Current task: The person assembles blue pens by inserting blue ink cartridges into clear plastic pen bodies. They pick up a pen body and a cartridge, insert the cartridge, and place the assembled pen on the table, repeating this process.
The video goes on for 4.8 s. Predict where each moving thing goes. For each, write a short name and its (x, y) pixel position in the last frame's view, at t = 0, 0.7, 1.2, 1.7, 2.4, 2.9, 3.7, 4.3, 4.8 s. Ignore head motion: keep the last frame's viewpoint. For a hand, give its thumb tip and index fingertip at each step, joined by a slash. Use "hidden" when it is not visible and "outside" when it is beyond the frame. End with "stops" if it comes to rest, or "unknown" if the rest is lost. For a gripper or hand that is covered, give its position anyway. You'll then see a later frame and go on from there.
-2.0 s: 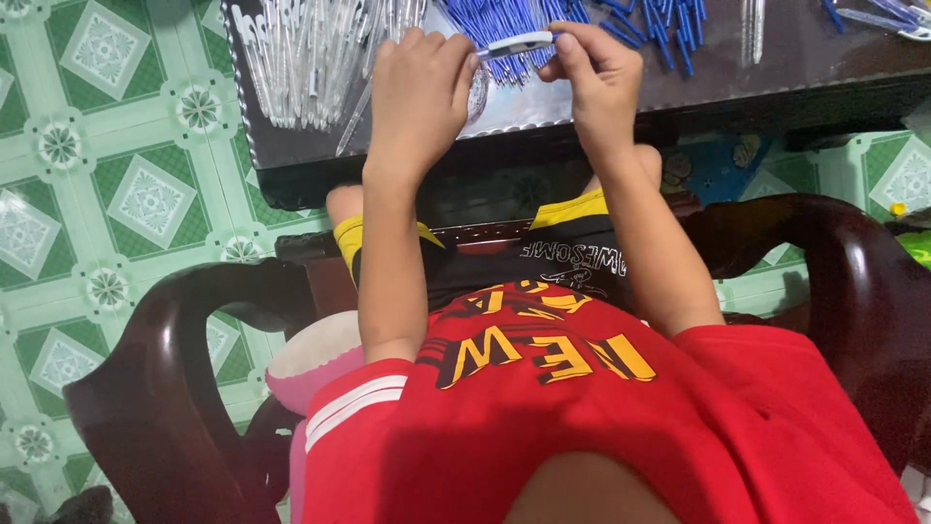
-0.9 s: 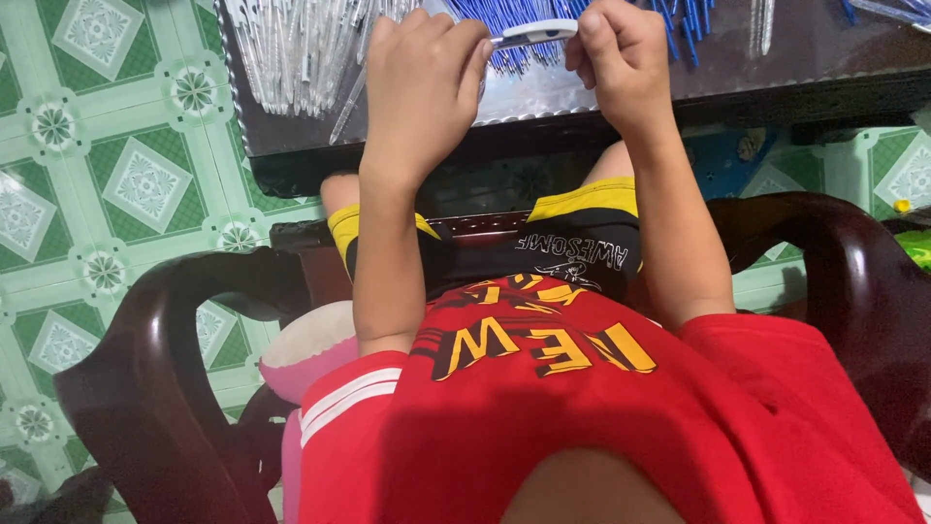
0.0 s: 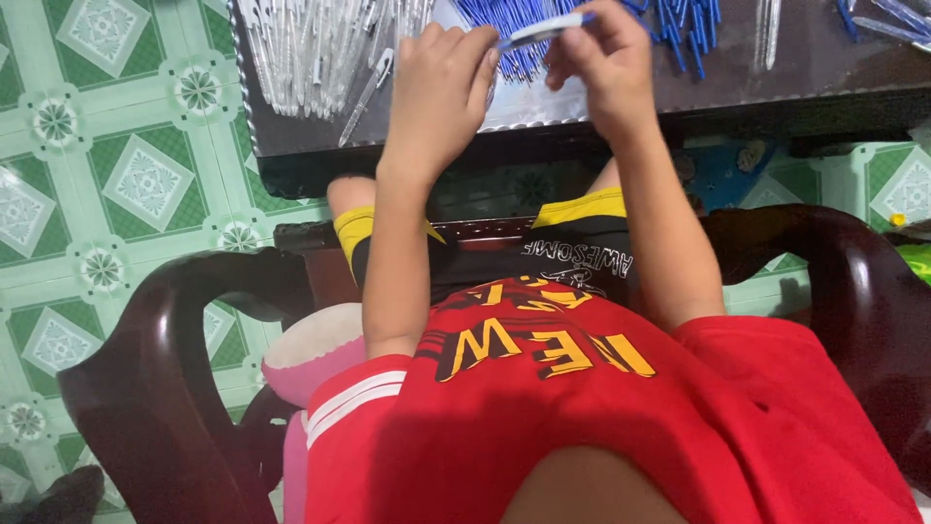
clear pen body with white clip: (365, 96) (365, 96) (369, 76) (368, 75) (367, 79) (407, 98) (418, 97) (410, 82) (411, 84)
left hand: (495, 54)/(494, 33) (392, 90)/(388, 80) (402, 110)/(396, 99) (392, 113)/(384, 105) (371, 110)/(364, 108) (416, 136)/(416, 118) (438, 117)/(443, 123) (445, 81)/(449, 114) (458, 74)/(456, 110)

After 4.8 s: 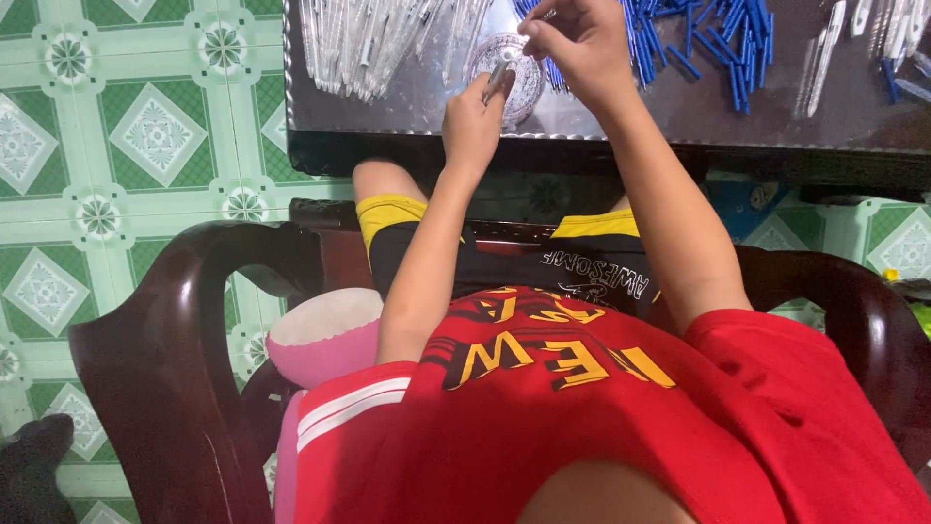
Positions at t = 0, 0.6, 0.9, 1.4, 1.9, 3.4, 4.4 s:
clear pen body with white clip: (495, 80) (520, 58) (521, 64) (524, 80) (487, 88) (544, 112) (543, 134)
thin blue ink cartridge: hidden hidden hidden hidden hidden (558, 105) (575, 95)
small metal spring: (522, 33) (556, 15) (552, 38) hidden hidden hidden hidden
left hand: (513, 73)/(502, 108) (535, 65)/(528, 73) (529, 75)/(523, 74) (532, 88)/(538, 36) (499, 81)/(506, 54) (540, 133)/(548, 132) (545, 136)/(557, 112)
right hand: (526, 21)/(526, 19) (564, 4)/(562, 6) (563, 22)/(567, 24) (538, 52)/(534, 49) (521, 50)/(538, 64) (537, 112)/(546, 100) (555, 112)/(553, 78)

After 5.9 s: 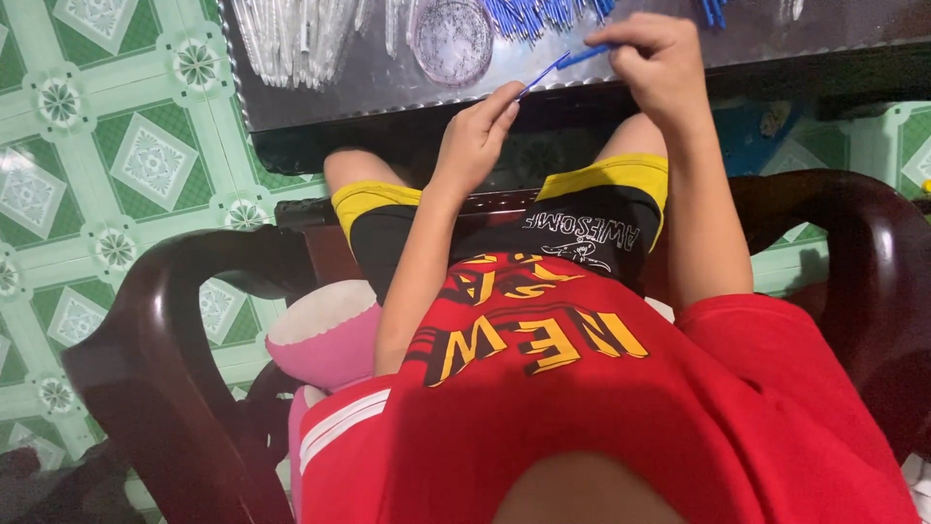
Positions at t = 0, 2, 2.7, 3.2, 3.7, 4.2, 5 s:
clear pen body with white clip: (508, 102) (504, 125) (483, 166) (503, 151) (508, 178) (500, 184) (503, 224)
thin blue ink cartridge: (538, 79) (528, 101) hidden hidden hidden hidden hidden
blue plastic plunger tube: (586, 55) (571, 55) (514, 81) (522, 57) (548, 81) (550, 81) (581, 130)
left hand: (515, 108)/(526, 90) (507, 123)/(526, 112) (500, 111)/(516, 113) (508, 108)/(523, 71) (518, 133)/(551, 97) (518, 148)/(554, 108) (528, 184)/(576, 147)
right hand: (617, 53)/(586, 40) (589, 17)/(579, 24) (530, 128)/(515, 54) (517, 89)/(546, 7) (565, 61)/(556, 47) (571, 60)/(564, 46) (590, 114)/(593, 100)

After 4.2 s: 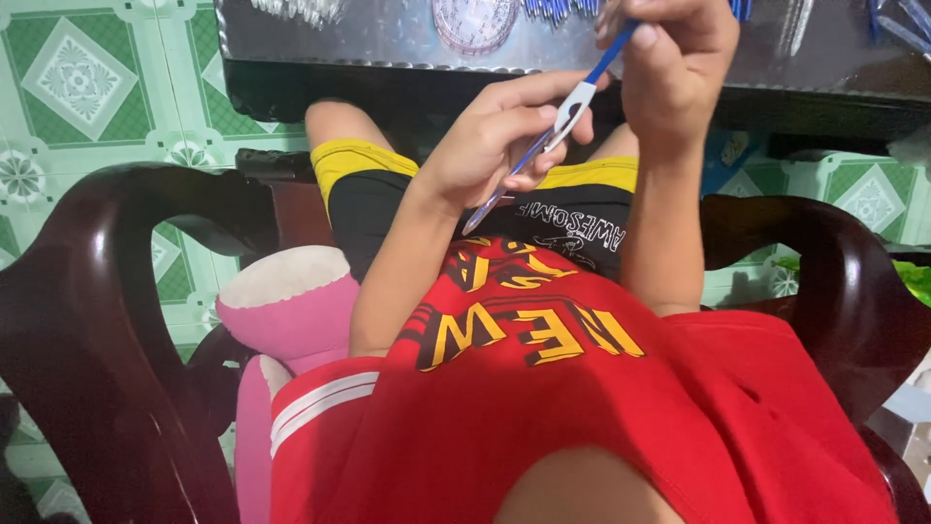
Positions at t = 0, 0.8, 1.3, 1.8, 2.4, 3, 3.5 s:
clear pen body with white clip: (529, 157) (535, 199) (547, 193) (546, 168) (569, 139) (598, 121) (598, 149)
blue plastic plunger tube: (611, 52) (631, 111) (659, 86) (619, 79) (644, 61) (677, 36) (703, 71)
left hand: (559, 120)/(601, 84) (575, 158)/(626, 128) (596, 145)/(643, 112) (585, 118)/(616, 97) (579, 115)/(574, 91) (576, 140)/(602, 103) (565, 174)/(601, 132)
right hand: (642, 32)/(633, 16) (647, 95)/(649, 82) (691, 64)/(677, 51) (637, 76)/(623, 59) (607, 115)/(592, 87) (701, 24)/(708, 30) (714, 79)/(724, 62)

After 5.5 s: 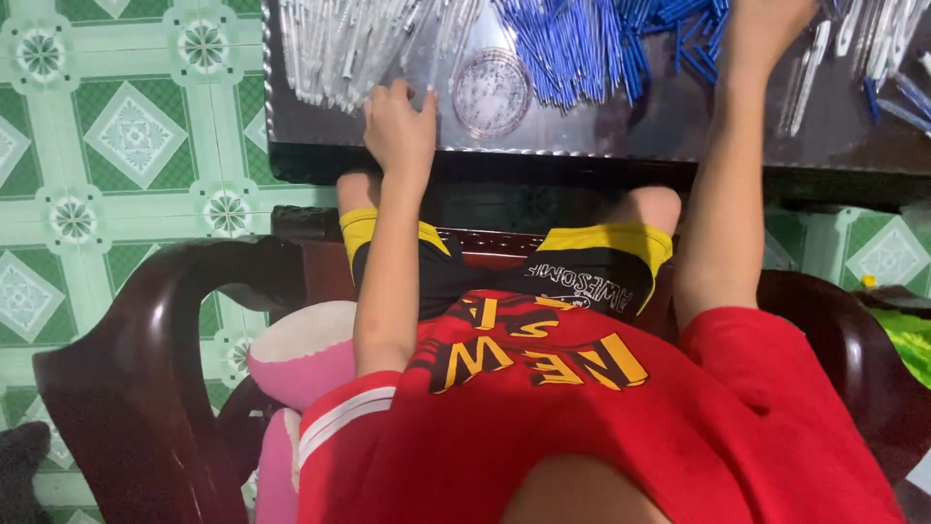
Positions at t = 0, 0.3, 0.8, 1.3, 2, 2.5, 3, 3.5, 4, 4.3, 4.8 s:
clear pen body with white clip: (433, 65) (432, 76) (374, 97) (451, 278) (449, 208) (478, 169) (482, 141) (496, 138) (482, 141) (483, 149) (475, 157)
small metal spring: hidden hidden hidden hidden (474, 227) (515, 201) (527, 169) (545, 154) (531, 160) (527, 164) (521, 172)
left hand: (429, 94)/(410, 96) (428, 99)/(421, 102) (333, 116)/(336, 108) (424, 207)/(420, 201) (403, 156)/(405, 153) (425, 136)/(426, 126) (418, 101)/(423, 91) (419, 98)/(426, 88) (401, 110)/(402, 99) (401, 112)/(404, 101) (400, 131)/(406, 122)
right hand: outside (641, 64)/(654, 66) (616, 55)/(626, 60) (502, 93)/(507, 87) (487, 227)/(487, 227) (519, 195)/(517, 190) (532, 167)/(527, 170) (548, 144)/(542, 144) (534, 159)/(528, 159) (530, 161)/(526, 161) (527, 171)/(521, 170)

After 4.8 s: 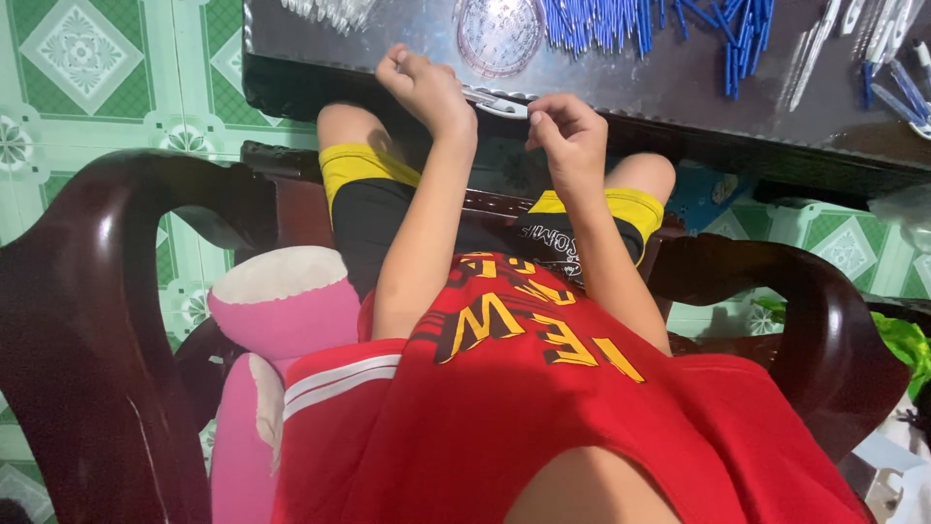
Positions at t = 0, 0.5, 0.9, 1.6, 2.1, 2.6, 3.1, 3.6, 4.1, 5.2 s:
clear pen body with white clip: (477, 98) (512, 122) (505, 173) (508, 118) (512, 107) (539, 77) (544, 73) (545, 83) (541, 85) (547, 106)
thin blue ink cartridge: hidden hidden hidden hidden hidden (599, 29) (578, 26) (564, 63) (566, 58) (586, 81)
left hand: (399, 58)/(406, 50) (472, 122)/(471, 120) (498, 188)/(502, 194) (514, 129)/(518, 116) (520, 111)/(522, 110) (544, 88)/(544, 55) (544, 91)/(554, 37) (556, 76)/(565, 55) (556, 77)/(554, 88) (564, 100)/(560, 114)
right hand: (536, 112)/(529, 111) (570, 95)/(570, 109) (500, 126)/(504, 145) (578, 29)/(587, 23) (588, 17)/(589, 28) (597, 19)/(598, 28) (585, 16)/(587, 28) (560, 68)/(556, 75) (666, 29)/(665, 28) (634, 42)/(634, 35)

